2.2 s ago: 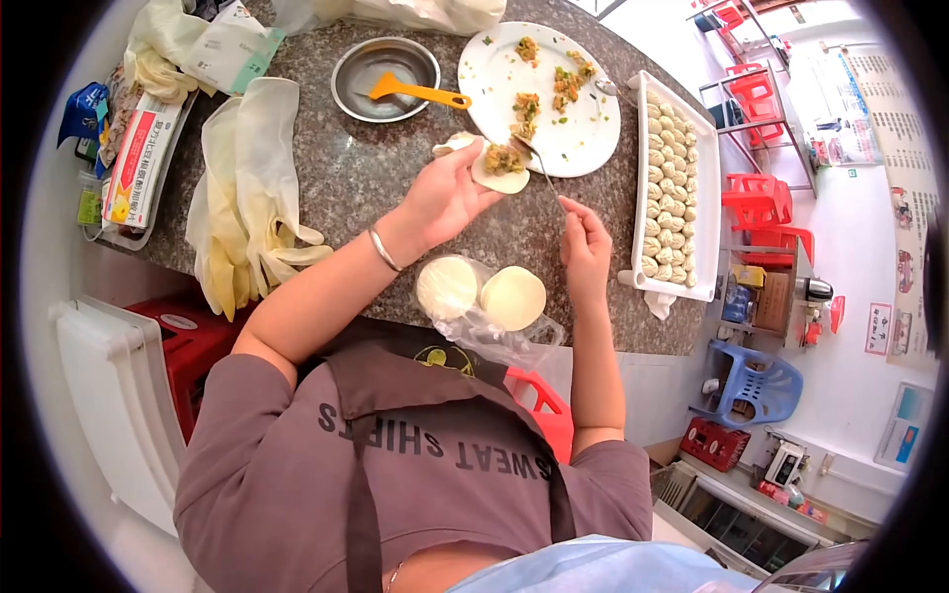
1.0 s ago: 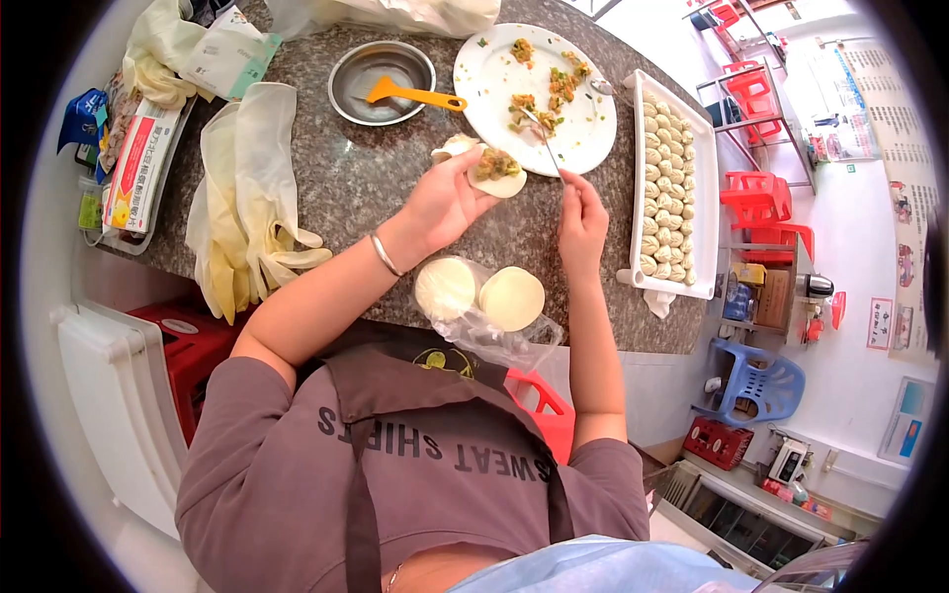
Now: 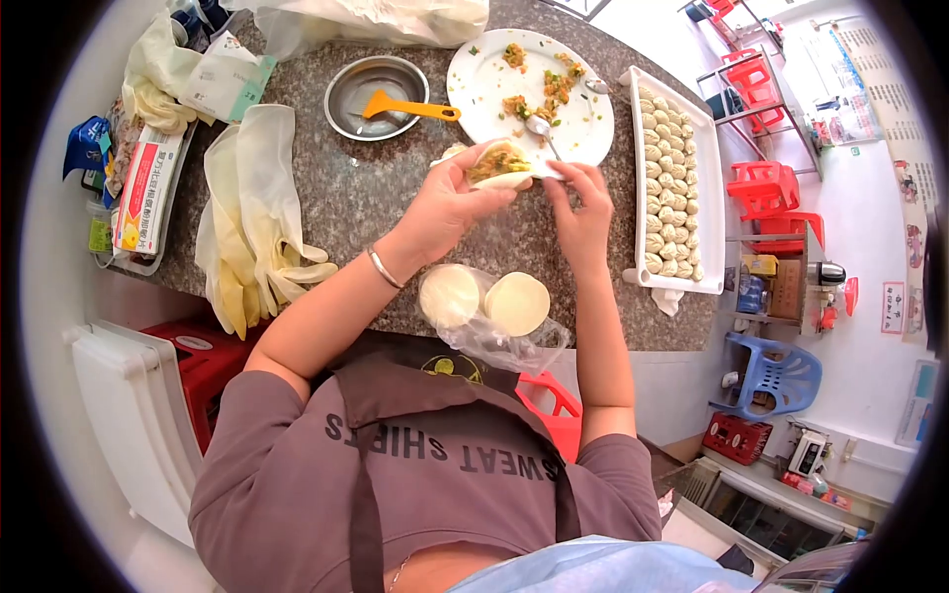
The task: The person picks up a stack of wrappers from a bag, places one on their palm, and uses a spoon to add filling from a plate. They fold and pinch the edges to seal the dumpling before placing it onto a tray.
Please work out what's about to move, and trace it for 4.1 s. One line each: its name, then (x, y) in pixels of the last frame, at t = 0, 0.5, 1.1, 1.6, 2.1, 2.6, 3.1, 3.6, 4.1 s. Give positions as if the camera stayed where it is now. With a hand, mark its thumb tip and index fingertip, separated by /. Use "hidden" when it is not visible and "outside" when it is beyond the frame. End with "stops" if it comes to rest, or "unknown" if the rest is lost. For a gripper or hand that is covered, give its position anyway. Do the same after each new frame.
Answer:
round dumpling wrapper with filling: (501, 168) (498, 162) (506, 171) (519, 181) (520, 178) (515, 179) (520, 189) (516, 175) (527, 190)
left hand: (507, 188)/(513, 149) (504, 179)/(506, 142) (509, 185)/(506, 151) (513, 193)/(520, 178) (510, 188)/(505, 176) (508, 191)/(510, 175) (511, 199)/(515, 184) (503, 184)/(504, 149) (510, 196)/(521, 184)
right hand: (565, 175)/(570, 158) (526, 173)/(520, 159) (529, 178)/(528, 169) (536, 182)/(533, 178) (538, 180)/(539, 177) (535, 186)/(536, 182) (533, 189)/(536, 184) (535, 176)/(534, 176) (536, 186)/(537, 184)

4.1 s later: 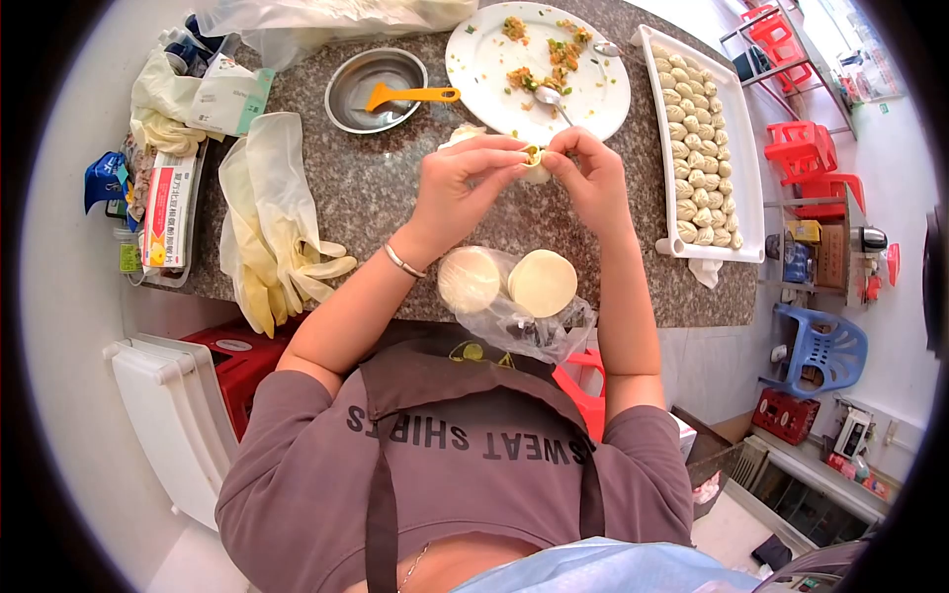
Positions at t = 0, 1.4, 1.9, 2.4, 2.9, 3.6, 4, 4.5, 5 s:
round dumpling wrapper with filling: (534, 163) (533, 170) (526, 173) (529, 176) (519, 171) (517, 174) (524, 170) (610, 195) (738, 238)
left hand: (515, 171)/(525, 157) (513, 169)/(518, 159) (514, 167)/(517, 159) (516, 173)/(520, 163) (507, 155)/(513, 156) (509, 160)/(522, 148) (502, 155)/(531, 155) (555, 218)/(567, 198) (541, 271)/(552, 255)
right hand: (544, 157)/(545, 156) (540, 157)/(542, 158) (535, 160)/(538, 156) (534, 160)/(539, 156) (532, 157)/(532, 154) (529, 154)/(536, 153) (552, 151)/(546, 143) (593, 215)/(602, 179) (742, 245)/(744, 233)

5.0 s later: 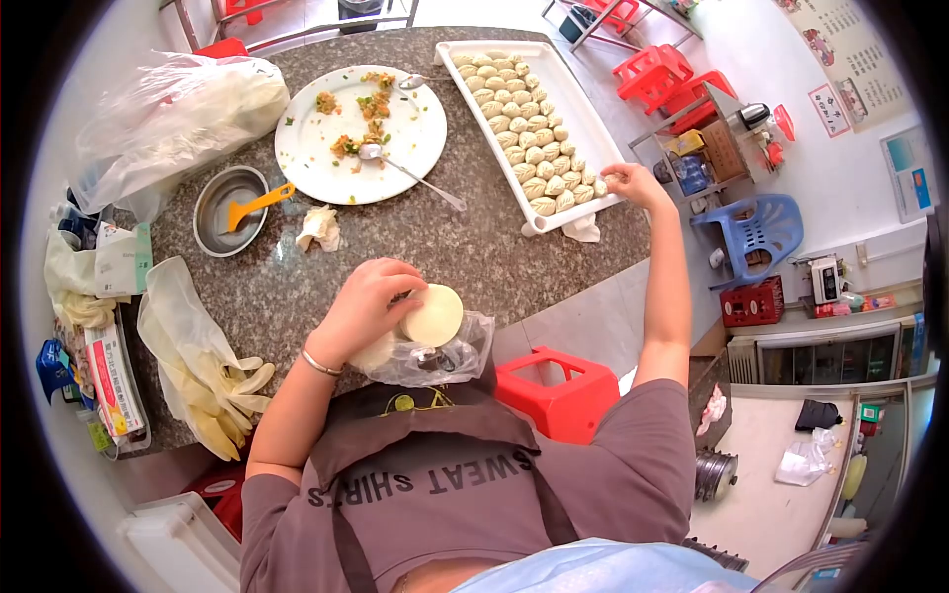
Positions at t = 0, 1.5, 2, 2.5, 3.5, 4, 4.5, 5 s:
metal spoon: (408, 173) (403, 113) (402, 107) (386, 200) (386, 208) (388, 159) (380, 152) (380, 152)
round dumpling wrapper with filling: (372, 350) (356, 242) (344, 230) (333, 225) (330, 230) (318, 221) (311, 215) (327, 208)
left hand: (417, 305)/(421, 287) (347, 234)/(362, 222) (326, 222)/(345, 208) (316, 215)/(340, 193) (300, 211)/(336, 197) (337, 222)/(331, 193) (322, 224)/(308, 198) (329, 224)/(328, 208)
right hand: (609, 189)/(606, 178) (432, 137)/(420, 124) (423, 123)/(413, 111) (423, 227)/(409, 211) (432, 237)/(415, 221) (416, 177)/(411, 164) (350, 207)/(344, 197) (354, 199)/(352, 195)

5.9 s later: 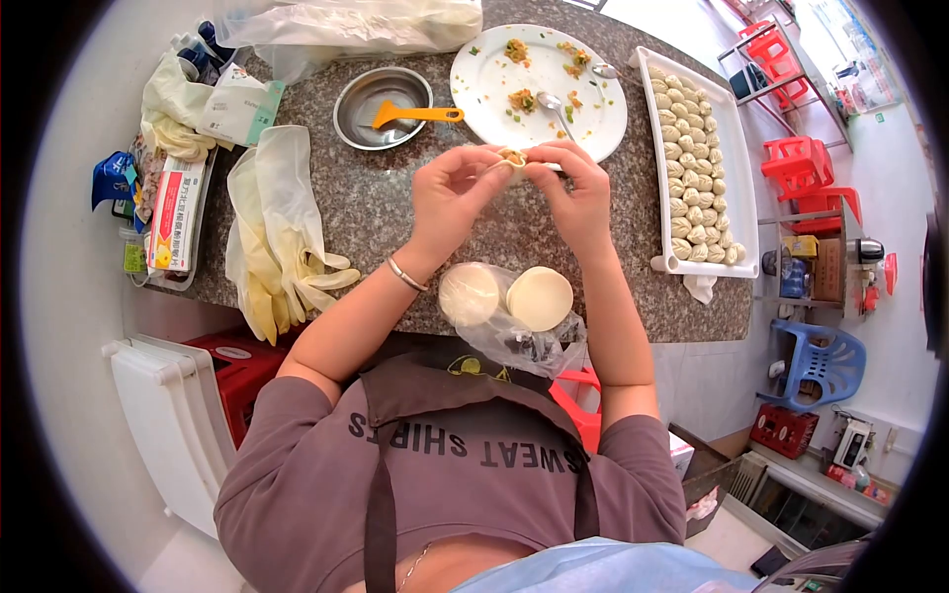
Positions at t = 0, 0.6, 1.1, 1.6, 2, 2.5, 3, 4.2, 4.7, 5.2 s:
round dumpling wrapper with filling: (513, 160) (517, 171) (524, 175) (527, 173) (515, 168) (523, 178) (526, 179) (526, 183) (519, 189) (512, 185)

